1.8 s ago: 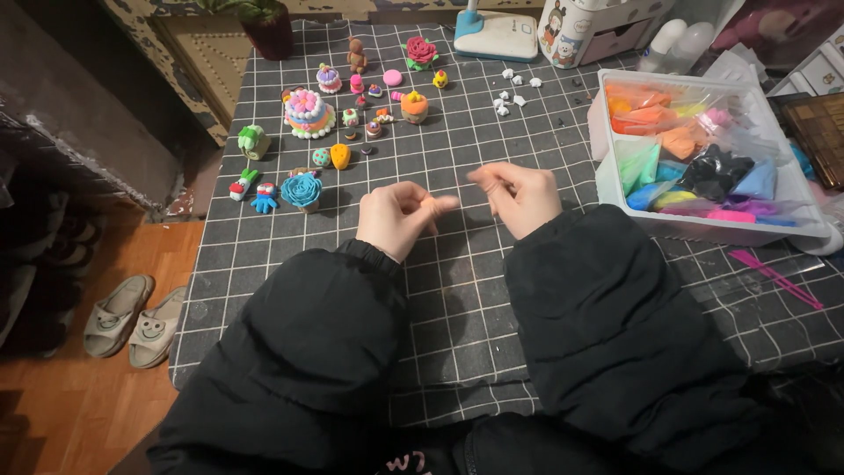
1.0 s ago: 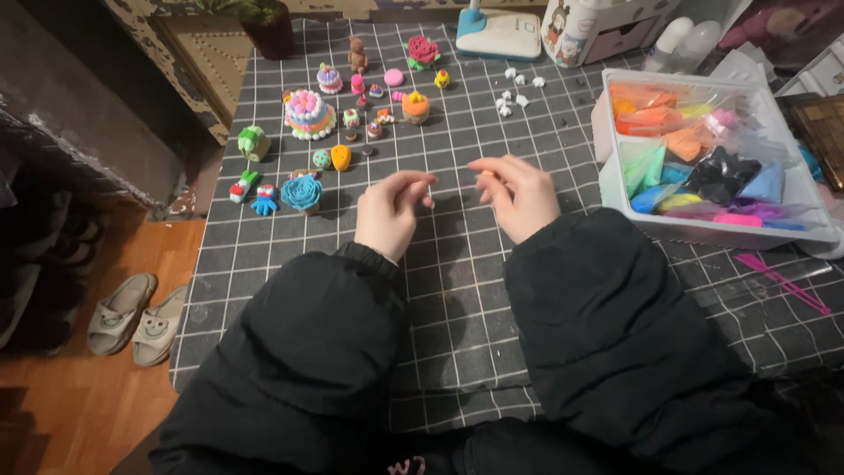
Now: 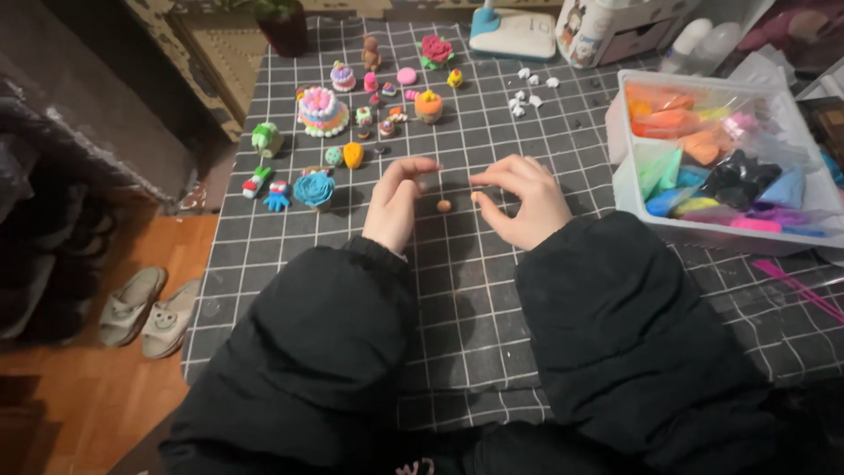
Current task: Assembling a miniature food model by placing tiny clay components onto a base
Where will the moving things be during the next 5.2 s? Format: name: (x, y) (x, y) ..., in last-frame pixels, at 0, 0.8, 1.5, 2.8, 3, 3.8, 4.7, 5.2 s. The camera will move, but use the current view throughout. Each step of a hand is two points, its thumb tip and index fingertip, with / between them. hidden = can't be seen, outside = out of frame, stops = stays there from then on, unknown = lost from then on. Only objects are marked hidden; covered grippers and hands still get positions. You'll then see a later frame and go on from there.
peach clay piece: hidden (479, 199) (479, 199) (479, 199) (479, 199) (479, 199) (467, 194) (459, 205)
left hand: (411, 187)/(435, 163) (470, 192)/(463, 183) (468, 204)/(457, 195) (404, 173)/(420, 168) (430, 173)/(427, 182) (415, 179)/(423, 178) (461, 204)/(454, 184) (465, 211)/(462, 200)
right hand: (478, 196)/(471, 184) (460, 203)/(457, 178) (459, 202)/(458, 196) (512, 180)/(507, 169) (506, 183)/(511, 183) (518, 184)/(516, 174) (471, 204)/(465, 191) (461, 215)/(458, 203)

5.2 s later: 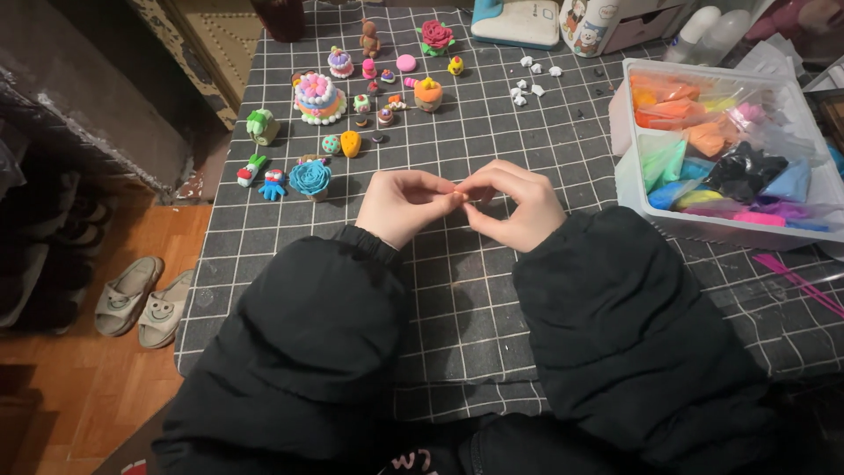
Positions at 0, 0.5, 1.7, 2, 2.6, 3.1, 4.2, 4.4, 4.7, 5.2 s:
small peach clay ball: (442, 190) (442, 190) (442, 190) (442, 190) (442, 188) (442, 186) (484, 187) stops
small peach clay ball: hidden hidden (428, 156) (432, 169) (440, 199) (446, 222) stops
small peach clay ball: hidden hidden (485, 177) (497, 170) hidden hidden (529, 183) stops
left hand: (466, 200)/(462, 189) (465, 208)/(456, 199) (434, 156)/(425, 161) (444, 165)/(433, 163) (455, 225)/(459, 210) (437, 190)/(437, 180) (440, 187)/(437, 174) (442, 177)/(448, 169) (442, 177)/(444, 164) (439, 175)/(441, 162)
right hand: (461, 204)/(458, 192) (460, 211)/(461, 201) (487, 172)/(487, 174) (496, 166)/(499, 160) (484, 192)/(483, 185) (449, 195)/(445, 185) (506, 182)/(495, 185) (613, 441)/(580, 384) (537, 439)/(527, 394) (455, 326)/(453, 319)

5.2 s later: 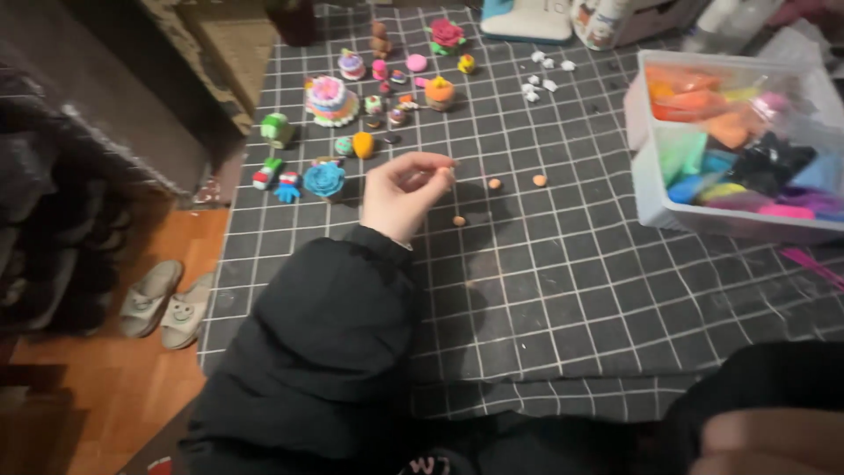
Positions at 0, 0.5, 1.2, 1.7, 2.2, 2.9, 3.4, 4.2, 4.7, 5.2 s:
small peach clay ball: hidden hidden hidden (428, 199) (443, 188) hidden hidden hidden hidden hidden
left hand: (449, 173)/(451, 161) (459, 167)/(453, 166) (454, 164)/(456, 171) (431, 156)/(438, 147) (451, 195)/(447, 176) (484, 188)/(480, 174) (490, 200)/(482, 193) (473, 195)/(480, 185) (453, 176)/(466, 174) (435, 167)/(439, 172)
right hand: (469, 329)/(467, 322) (539, 197)/(519, 194) (495, 173)/(492, 178) (513, 169)/(504, 161) (494, 229)/(489, 214) (486, 197)/(484, 177) (485, 206)/(484, 198) (510, 186)/(505, 187) (515, 168)/(502, 176) (497, 178)/(490, 176)

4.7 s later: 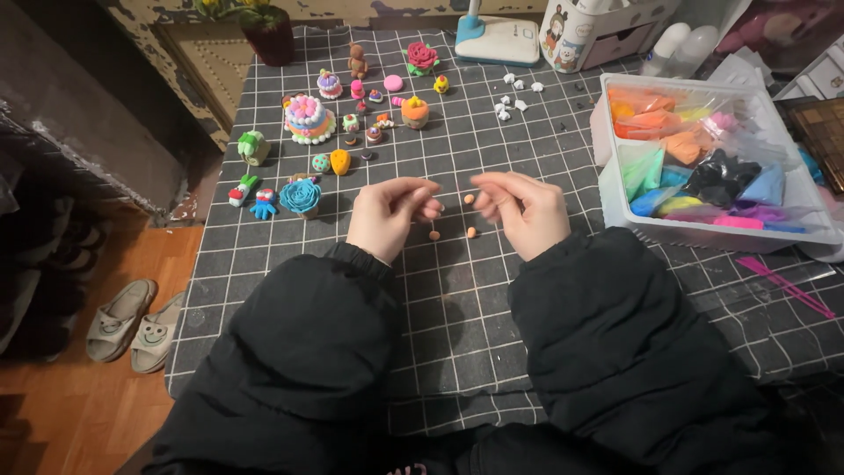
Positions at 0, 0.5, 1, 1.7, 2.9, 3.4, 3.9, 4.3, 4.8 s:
small peach clay ball: (468, 199) (468, 199) (468, 199) (467, 197) (445, 211) hidden hidden hidden hidden
small peach clay ball: hidden (462, 196) (444, 200) stops
small peach clay ball: hidden hidden hidden hidden hidden (472, 177) (472, 187) (476, 187) (467, 203)
small peach clay ball: hidden hidden hidden hidden hidden (431, 198) (407, 179) (393, 169) hidden
left hand: (427, 190)/(440, 189) (410, 182)/(414, 187) (395, 215)/(400, 200) (423, 208)/(425, 199) (449, 221)/(441, 210) (436, 201)/(429, 189) (406, 177)/(406, 174) (391, 180)/(393, 167) (392, 195)/(396, 188)
right hand: (485, 183)/(473, 190) (469, 193)/(462, 191) (445, 205)/(444, 196) (471, 206)/(466, 196) (443, 223)/(443, 214) (476, 190)/(470, 178) (473, 183)/(475, 176) (473, 186)/(474, 178) (470, 207)/(468, 201)

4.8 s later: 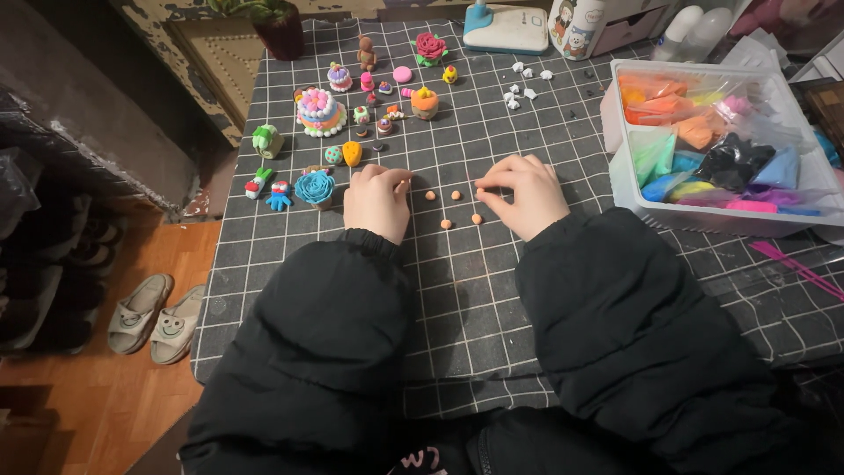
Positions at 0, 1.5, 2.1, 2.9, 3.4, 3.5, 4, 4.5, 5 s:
small peach clay ball: (446, 223) (446, 223) (446, 223) (446, 223) (447, 223) (447, 222) (448, 222) (462, 203) (464, 204)
small peach clay ball: (476, 219) (466, 198) hidden hidden hidden hidden hidden hidden hidden
small peach clay ball: hidden hidden (457, 193) (446, 178) (456, 198) (458, 202) (468, 222) stops
small peach clay ball: hidden hidden (477, 180) (493, 170) (484, 201) (484, 210) stops
left hand: (404, 185)/(408, 178) (465, 205)/(464, 200) (463, 199)/(453, 183) (447, 179)/(454, 180) (471, 224)/(475, 205) (472, 230)/(475, 220) (452, 228)/(452, 216) (474, 207)/(461, 207) (473, 198)/(463, 209)
right hand: (482, 196)/(480, 189) (469, 204)/(463, 197) (478, 184)/(477, 176) (495, 176)/(490, 176) (488, 204)/(486, 194) (488, 213)/(486, 204) (494, 213)/(481, 201) (467, 217)/(459, 204) (466, 210)/(464, 204)

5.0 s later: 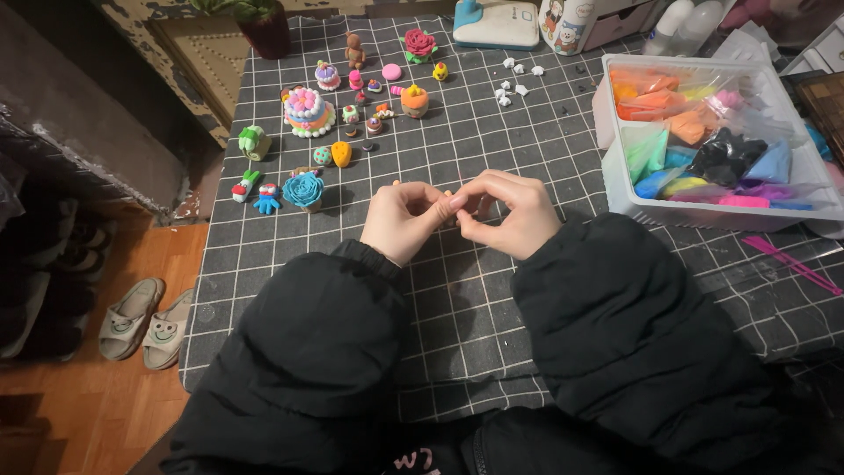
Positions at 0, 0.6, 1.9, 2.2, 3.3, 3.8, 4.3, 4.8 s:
left hand: (464, 198)/(455, 210) (450, 182)/(449, 179) (441, 185)/(441, 186) (436, 182)/(440, 194) (449, 194)/(438, 196) (434, 179)/(438, 187) stops
right hand: (457, 211)/(455, 205) (491, 173)/(480, 165) (484, 177)/(482, 173) (476, 180)/(472, 188) (479, 182)/(480, 179) (489, 170)/(484, 178) stops

